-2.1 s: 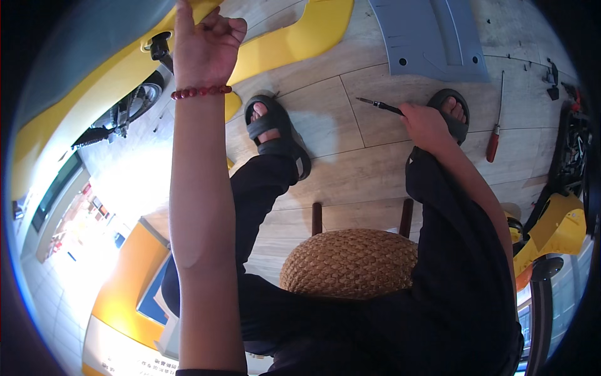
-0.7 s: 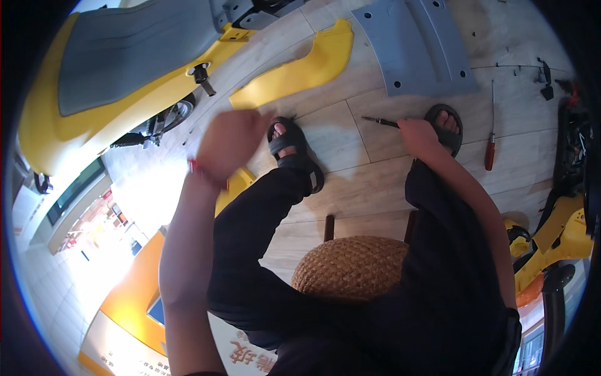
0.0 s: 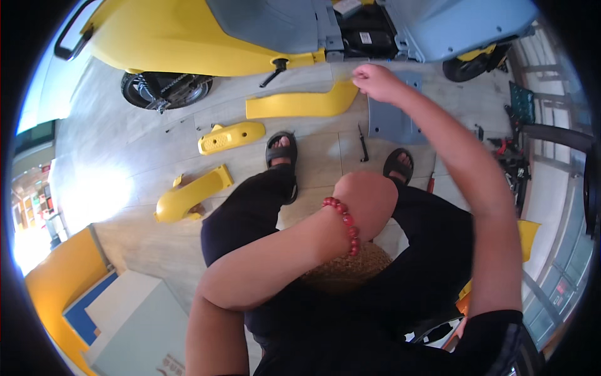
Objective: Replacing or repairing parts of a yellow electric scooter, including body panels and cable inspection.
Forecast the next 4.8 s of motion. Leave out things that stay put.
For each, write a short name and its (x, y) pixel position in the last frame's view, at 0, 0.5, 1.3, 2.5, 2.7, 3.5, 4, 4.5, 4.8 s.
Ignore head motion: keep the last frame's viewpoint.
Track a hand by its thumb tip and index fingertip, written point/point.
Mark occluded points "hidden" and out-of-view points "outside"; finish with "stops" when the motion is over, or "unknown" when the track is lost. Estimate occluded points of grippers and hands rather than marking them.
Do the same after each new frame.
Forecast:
left hand: (376, 199)/(371, 199) (348, 199)/(348, 197) (326, 193)/(324, 196) (330, 191)/(328, 192) (332, 191)/(329, 193) (348, 203)/(345, 204) (347, 200)/(344, 202) stops
right hand: (351, 82)/(351, 77) (315, 69)/(336, 49) (312, 71)/(335, 52) (299, 82)/(311, 61) (322, 68)/(324, 69) (348, 48)/(340, 48) (345, 53)/(342, 52) (345, 52)/(340, 57) (345, 52)/(340, 58)

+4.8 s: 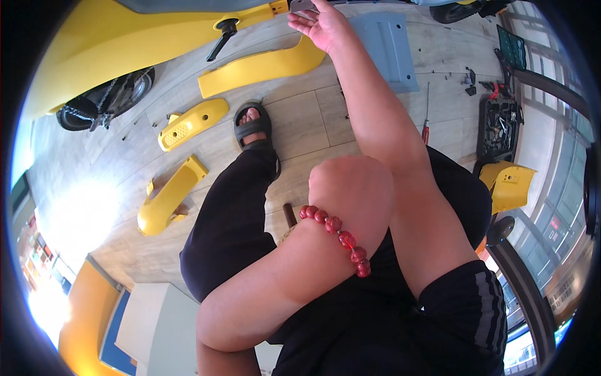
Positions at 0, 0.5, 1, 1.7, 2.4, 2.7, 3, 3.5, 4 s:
small black screw: hidden hidden hidden (307, 138) (275, 31) (268, 7) (282, 42) (311, 56) (393, 8)
left hand: (359, 196)/(355, 200) (365, 176)/(365, 163) (358, 157)/(365, 149) (290, 153)/(313, 134) outside (268, 11)/(276, 6) (279, 42)/(283, 38) (296, 68)/(298, 53) (264, 127)/(265, 120)
right hand: outside/(305, 4) (285, 51)/(282, 56) (311, 48)/(304, 54) outside outside (306, 3)/(308, 2) (293, 51)/(288, 48) (317, 61)/(313, 58) (395, 11)/(391, 4)

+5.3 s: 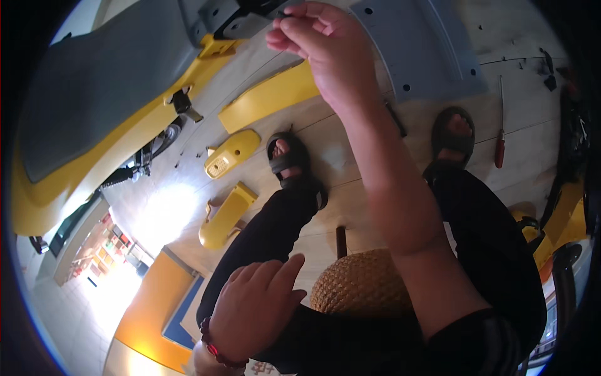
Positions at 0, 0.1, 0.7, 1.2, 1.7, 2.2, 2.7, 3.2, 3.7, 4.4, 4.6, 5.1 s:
small black screw: (281, 15) (264, 25) (244, 29) (236, 36) hidden hidden hidden (240, 27) (238, 30) hidden hidden hidden
left hand: (300, 294)/(298, 260) (302, 296)/(299, 259) (303, 301)/(306, 264) (308, 305)/(314, 269) (307, 308)/(322, 276) (319, 314)/(329, 281) (323, 316)/(330, 283) (318, 315)/(328, 282) (324, 306)/(332, 275) stops
right hand: (286, 22)/(281, 16) (267, 30)/(266, 23) (239, 33)/(239, 30) (242, 31)/(241, 28) (245, 23)/(236, 51) (235, 29)/(247, 41) (246, 31)/(252, 38) (240, 32)/(241, 37) (246, 32)/(232, 44) (241, 31)/(237, 37) (242, 29)/(232, 39) (248, 25)/(241, 41)

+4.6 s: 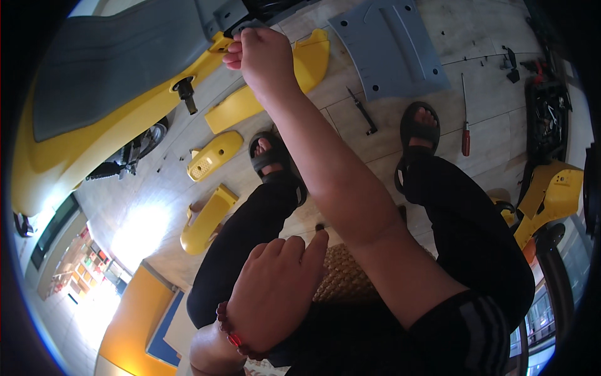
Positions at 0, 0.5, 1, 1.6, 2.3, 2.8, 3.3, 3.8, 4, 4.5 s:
left hand: (315, 272)/(320, 239) (319, 271)/(323, 241) (320, 275)/(324, 242) (320, 277)/(324, 243) (334, 271)/(338, 252) (343, 264)/(333, 258) (343, 259)/(339, 253) (338, 263)/(338, 259) (339, 261)/(338, 257) (350, 260)/(341, 256)
right hand: (243, 32)/(233, 40) (248, 29)/(240, 42) (243, 29)/(243, 41) (249, 23)/(243, 43) (247, 30)/(242, 45) (251, 27)/(251, 39) (258, 24)/(252, 37) (266, 15)/(260, 31) (266, 21)/(261, 35) (304, 27)/(301, 36)

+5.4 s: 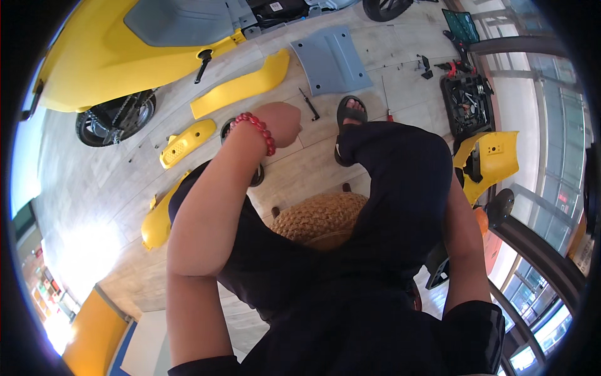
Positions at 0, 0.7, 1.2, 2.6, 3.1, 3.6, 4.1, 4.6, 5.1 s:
left hand: (298, 130)/(286, 127) (271, 133)/(264, 131) (262, 134)/(256, 133) (265, 132)/(257, 132) (279, 125)/(270, 124) (290, 122)/(278, 119) (271, 121)/(271, 116) (276, 118)/(277, 116) (277, 119)/(278, 116)
right hand: (402, 151)/(395, 155) (352, 149)/(348, 150) (381, 153)/(372, 148) (350, 147)/(347, 147) (375, 140)/(369, 139) (434, 136)/(431, 123) (416, 154)/(409, 137) (417, 163)/(406, 149) unknown

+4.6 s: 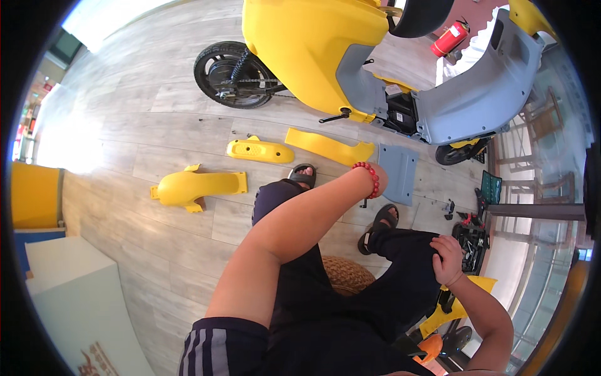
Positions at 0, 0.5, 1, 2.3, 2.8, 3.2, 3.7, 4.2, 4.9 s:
left hand: (367, 188)/(364, 186) (367, 189)/(365, 187) (366, 189)/(363, 187) (366, 186)/(365, 184) (365, 186)/(362, 184) (367, 187)/(358, 181) (362, 185)/(351, 181) (361, 183)/(353, 177) outside

